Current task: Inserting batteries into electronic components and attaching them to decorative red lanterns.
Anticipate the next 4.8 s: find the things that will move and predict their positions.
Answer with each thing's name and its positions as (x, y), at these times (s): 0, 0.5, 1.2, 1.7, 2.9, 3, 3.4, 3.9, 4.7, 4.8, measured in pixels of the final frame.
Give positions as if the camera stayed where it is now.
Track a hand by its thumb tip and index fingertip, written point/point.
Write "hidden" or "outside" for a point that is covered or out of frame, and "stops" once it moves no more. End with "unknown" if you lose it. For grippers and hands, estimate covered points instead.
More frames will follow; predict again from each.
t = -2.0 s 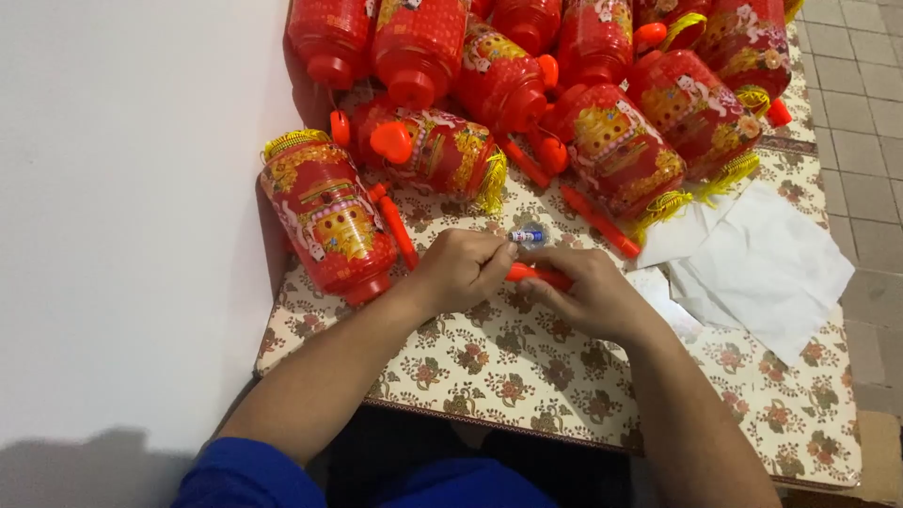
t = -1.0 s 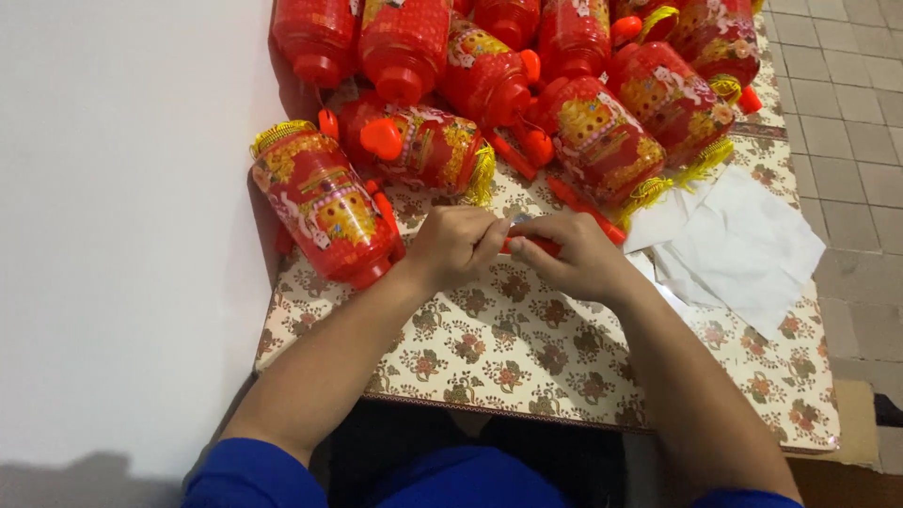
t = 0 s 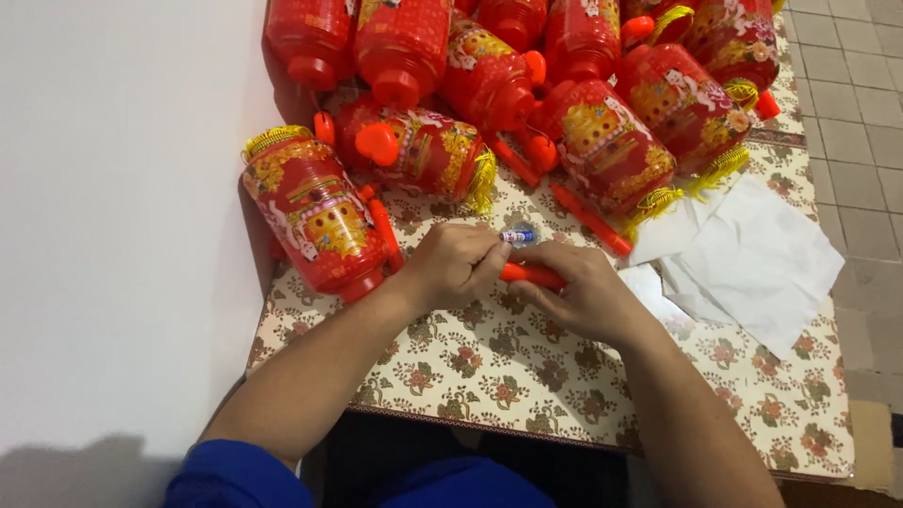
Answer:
red plastic lantern handle: (535, 277) (533, 273) (537, 270) (539, 275) (567, 228) (579, 221) (652, 208) (537, 245) (549, 246) (545, 254)
blue and white battery: (518, 236) (518, 236) (518, 236) (518, 236) (518, 236) (518, 236) (518, 236) (505, 226) (481, 208) (477, 211)
left hand: (509, 242)/(489, 270) (506, 241)/(488, 267) (506, 240)/(488, 265) (513, 247)/(493, 268) (502, 249)/(488, 258) (499, 255)/(489, 253) (448, 201)/(460, 197) (464, 237)/(475, 233) (482, 212)/(486, 200) (471, 212)/(493, 192)
right hand: (510, 278)/(506, 255) (510, 278)/(505, 250) (514, 277)/(514, 250) (515, 277)/(511, 252) (558, 228)/(560, 213) (576, 219)/(566, 209) (662, 205)/(636, 187) (517, 275)/(531, 239) (527, 253)/(532, 243) (526, 259)/(528, 247)

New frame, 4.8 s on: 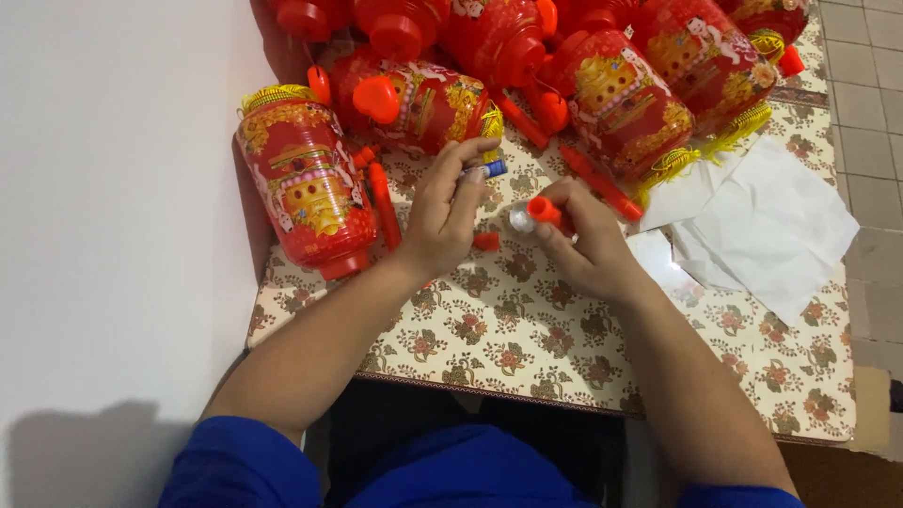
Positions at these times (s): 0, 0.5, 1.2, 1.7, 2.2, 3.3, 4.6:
red plastic lantern handle: (555, 217) (533, 241) (538, 252) (540, 236) (534, 224) (538, 228) (545, 234)
blue and white battery: (485, 171) (488, 209) (493, 270) (493, 254) (486, 242) hidden hidden
left hand: (480, 171)/(502, 149) (492, 212)/(493, 239) (540, 258)/(553, 227) (541, 253)/(544, 208) (529, 238)/(542, 201) (519, 234)/(544, 196) (529, 243)/(554, 203)
right hand: (535, 223)/(537, 210) (525, 259)/(517, 234) (531, 252)/(522, 224) (525, 237)/(523, 214) (533, 236)/(520, 215) (542, 248)/(526, 233) (545, 250)/(521, 234)

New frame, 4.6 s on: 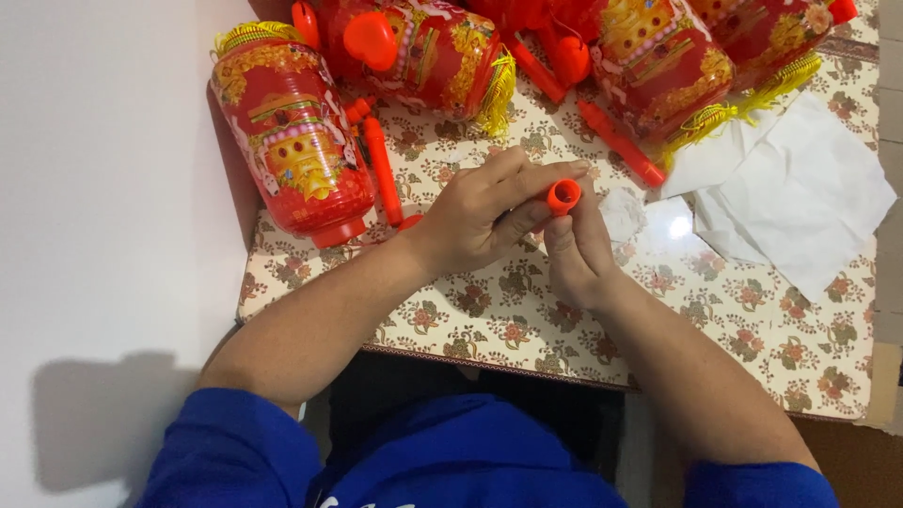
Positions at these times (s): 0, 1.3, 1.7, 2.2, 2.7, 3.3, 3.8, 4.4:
red plastic lantern handle: (562, 199) (552, 200) (540, 196) (543, 192) (530, 192) stops
blue and white battery: hidden hidden (504, 164) (516, 141) (508, 147) (523, 160) (514, 150) (525, 162)
left hand: (543, 209)/(574, 164) (515, 184)/(555, 173) (502, 164)/(522, 166) (511, 154)/(534, 121) (496, 152)/(520, 119) (521, 163)/(536, 132) (509, 154)/(521, 117) (532, 175)/(528, 138)
right hand: (561, 217)/(533, 198) (557, 217)/(523, 204) (541, 211)/(512, 197) (540, 205)/(515, 185) (527, 206)/(507, 187) (531, 202)/(510, 188) (535, 202)/(509, 183) (535, 193)/(516, 181)

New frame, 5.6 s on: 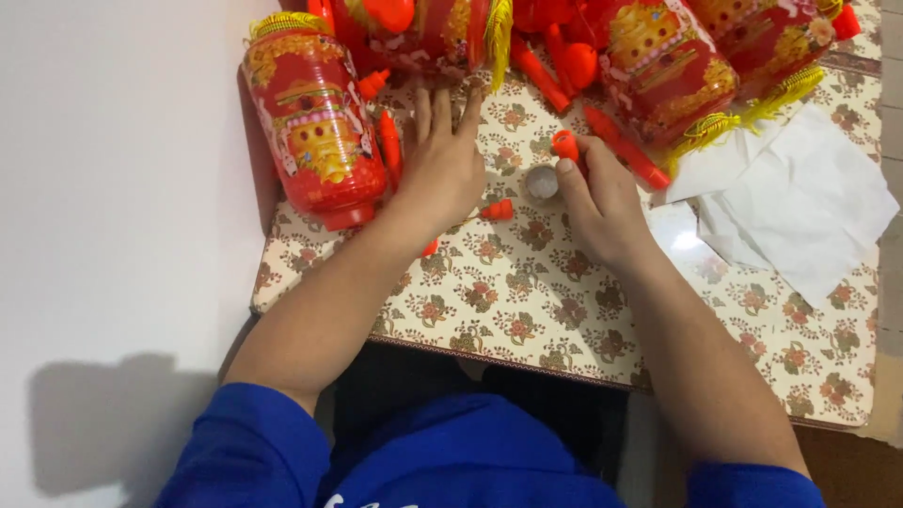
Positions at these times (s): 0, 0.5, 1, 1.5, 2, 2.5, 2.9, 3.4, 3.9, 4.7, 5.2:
red plastic lantern handle: (567, 150) (571, 148) (595, 178) (551, 177) (544, 182) (535, 189) (537, 189) (548, 184) (600, 165) (564, 174) (566, 188)
small red handle cap: (498, 210) (498, 210) (498, 210) (498, 210) (498, 210) (498, 210) (498, 210) (498, 210) (498, 210) (487, 206) (539, 176)
red lantern with gold tassel: (313, 120) (294, 152) (295, 151) (300, 145) (300, 145) (300, 145) (300, 145) (300, 145) (300, 145) (307, 145) (328, 112)
blue and white battery: hidden hidden (597, 171) (549, 170) (541, 176) hidden hidden hidden hidden hidden hidden
black and orange battery: hidden hidden hidden (527, 149) (513, 148) (529, 148) (538, 146) (578, 137) (612, 130) (551, 165) (545, 172)
red plastic lantern handle: (389, 147) (425, 168) (443, 179) (426, 132) stops
left hand: (474, 152)/(475, 88) (428, 148)/(398, 113) (408, 175)/(410, 130) (522, 148)/(524, 115) (516, 156)/(496, 138) (525, 154)/(542, 124) (548, 164)/(561, 136) (559, 191)/(577, 159) (462, 136)/(486, 125) (475, 234)/(478, 212) (525, 196)/(537, 184)
right hand: (563, 159)/(557, 156) (570, 156)/(557, 146) (601, 187)/(565, 168) (556, 184)/(532, 184) (549, 189)/(524, 183) (538, 198)/(523, 193) (538, 202)/(514, 195) (550, 188)/(520, 182) (612, 160)/(575, 148) (560, 182)/(539, 171) (535, 201)/(543, 173)

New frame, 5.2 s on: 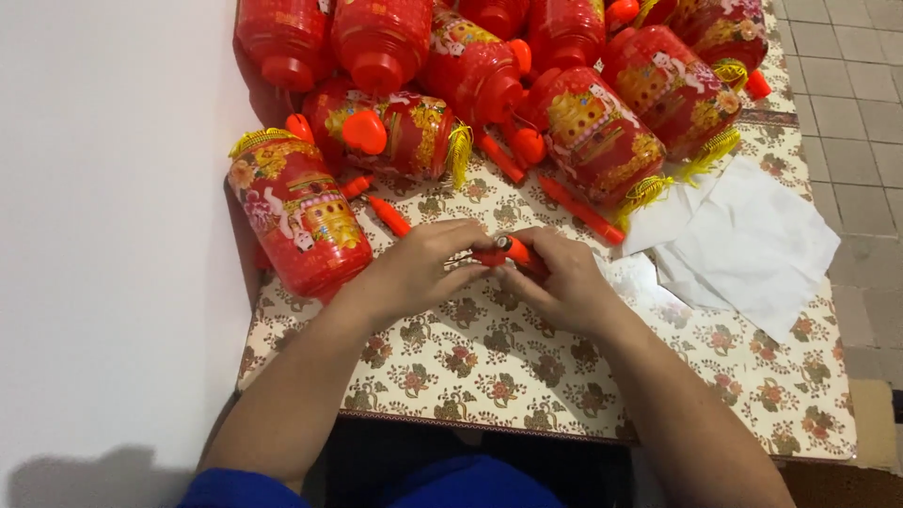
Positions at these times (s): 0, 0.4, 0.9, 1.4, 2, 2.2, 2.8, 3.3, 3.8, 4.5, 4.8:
left hand: (485, 269)/(494, 258) (495, 259)/(505, 235) (491, 261)/(497, 248) (489, 262)/(494, 247) (488, 274)/(496, 256) stops
right hand: (497, 270)/(503, 243) (513, 249)/(499, 237) (502, 268)/(498, 237) (505, 275)/(509, 255) (510, 278)/(507, 259) (515, 283)/(518, 256) (504, 271)/(503, 260) (501, 283)/(501, 244) (514, 278)/(519, 250) (507, 265)/(514, 262) (507, 267)/(509, 257)

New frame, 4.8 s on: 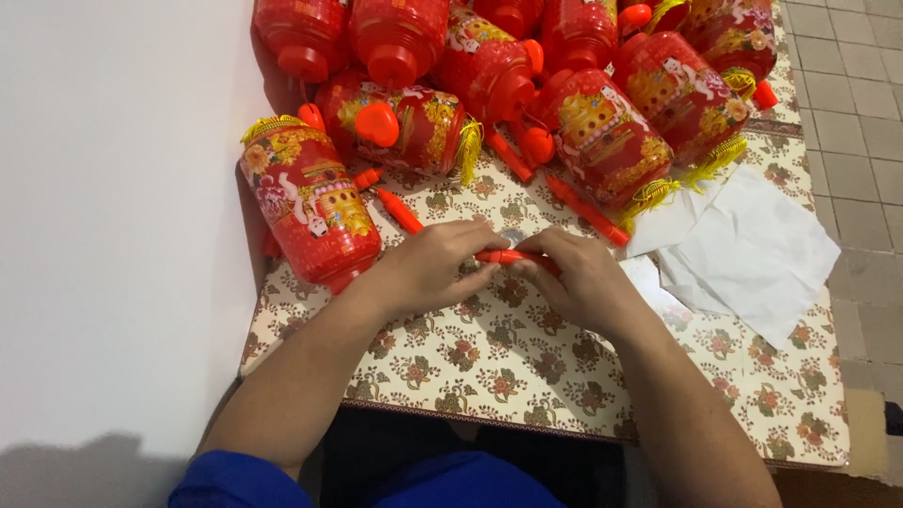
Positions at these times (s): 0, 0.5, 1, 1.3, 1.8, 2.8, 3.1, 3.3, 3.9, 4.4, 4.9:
red plastic lantern handle: (539, 261) (534, 263) (530, 264) (532, 263) (520, 258) (536, 273) (538, 260) (561, 236) (607, 237) (579, 245) (578, 241)
small red handle cap: (491, 255) (492, 258) (494, 258) (498, 258) (501, 257) (519, 271) (517, 256) (537, 225) (600, 197) (585, 195) (590, 197)
red lantern with gold tassel: (310, 200) (310, 200) (310, 200) (310, 200) (310, 200) (310, 200) (311, 210) (280, 198) (399, 224) (494, 244) (496, 243)
red plastic heart ornament: hidden hidden hidden hidden hidden hidden hidden (470, 239) (513, 144) (574, 108) (567, 114)
left hand: (494, 269)/(504, 255) (497, 270)/(505, 255) (498, 270)/(506, 257) (496, 261)/(510, 251) (496, 257)/(511, 248) (499, 263)/(526, 270) (506, 276)/(524, 246) (406, 180)/(403, 149) (447, 295)/(399, 168) (496, 237)/(507, 146) (486, 254)/(498, 159)
right hand: (514, 263)/(515, 253) (507, 264)/(508, 254) (506, 274)/(510, 256) (508, 268)/(512, 254) (519, 260)/(512, 258) (539, 259)/(554, 313) (541, 251)/(537, 287) (569, 235)/(562, 265) (638, 212)/(584, 244) (600, 227)/(549, 235) (589, 239)/(555, 229)

